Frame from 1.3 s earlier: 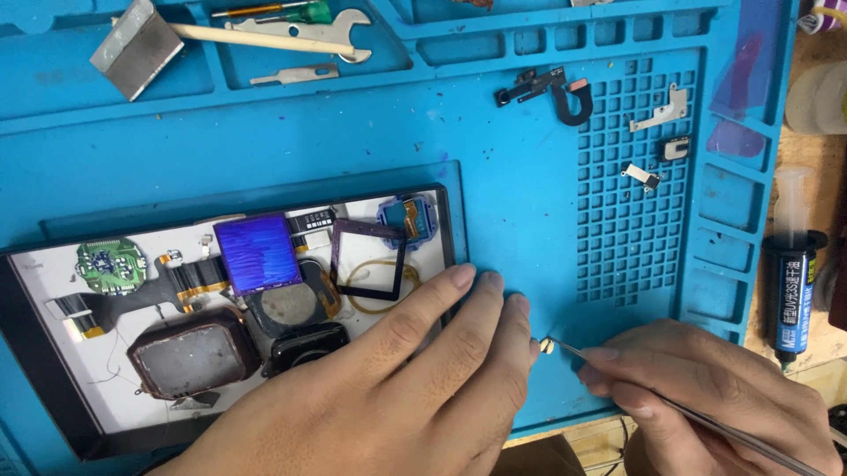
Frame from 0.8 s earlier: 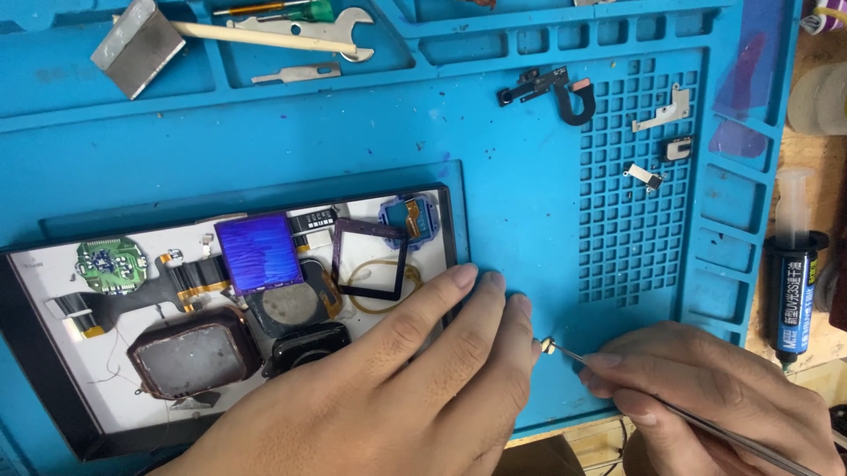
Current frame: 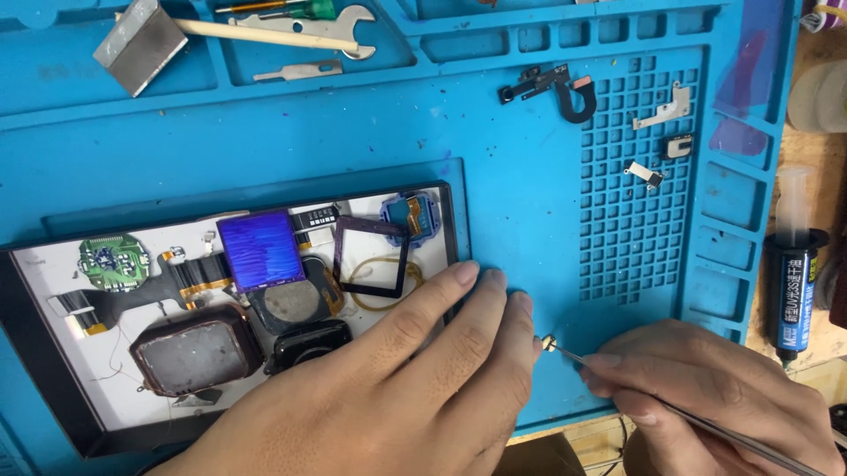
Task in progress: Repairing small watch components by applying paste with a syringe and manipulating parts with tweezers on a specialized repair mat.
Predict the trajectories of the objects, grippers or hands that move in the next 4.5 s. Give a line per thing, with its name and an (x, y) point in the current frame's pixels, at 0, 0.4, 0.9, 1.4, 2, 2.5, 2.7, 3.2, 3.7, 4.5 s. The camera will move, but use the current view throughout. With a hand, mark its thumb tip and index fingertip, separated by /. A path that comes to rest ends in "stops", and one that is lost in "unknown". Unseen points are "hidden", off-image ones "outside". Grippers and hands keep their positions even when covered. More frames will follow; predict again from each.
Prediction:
right hand: (620, 397)/(587, 358) (621, 397)/(588, 357) (622, 397)/(588, 354) (619, 390)/(584, 354) (629, 395)/(590, 359) (625, 387)/(592, 353) (621, 381)/(590, 352) (618, 379)/(591, 352) (618, 383)/(589, 352) (608, 371)/(585, 356)

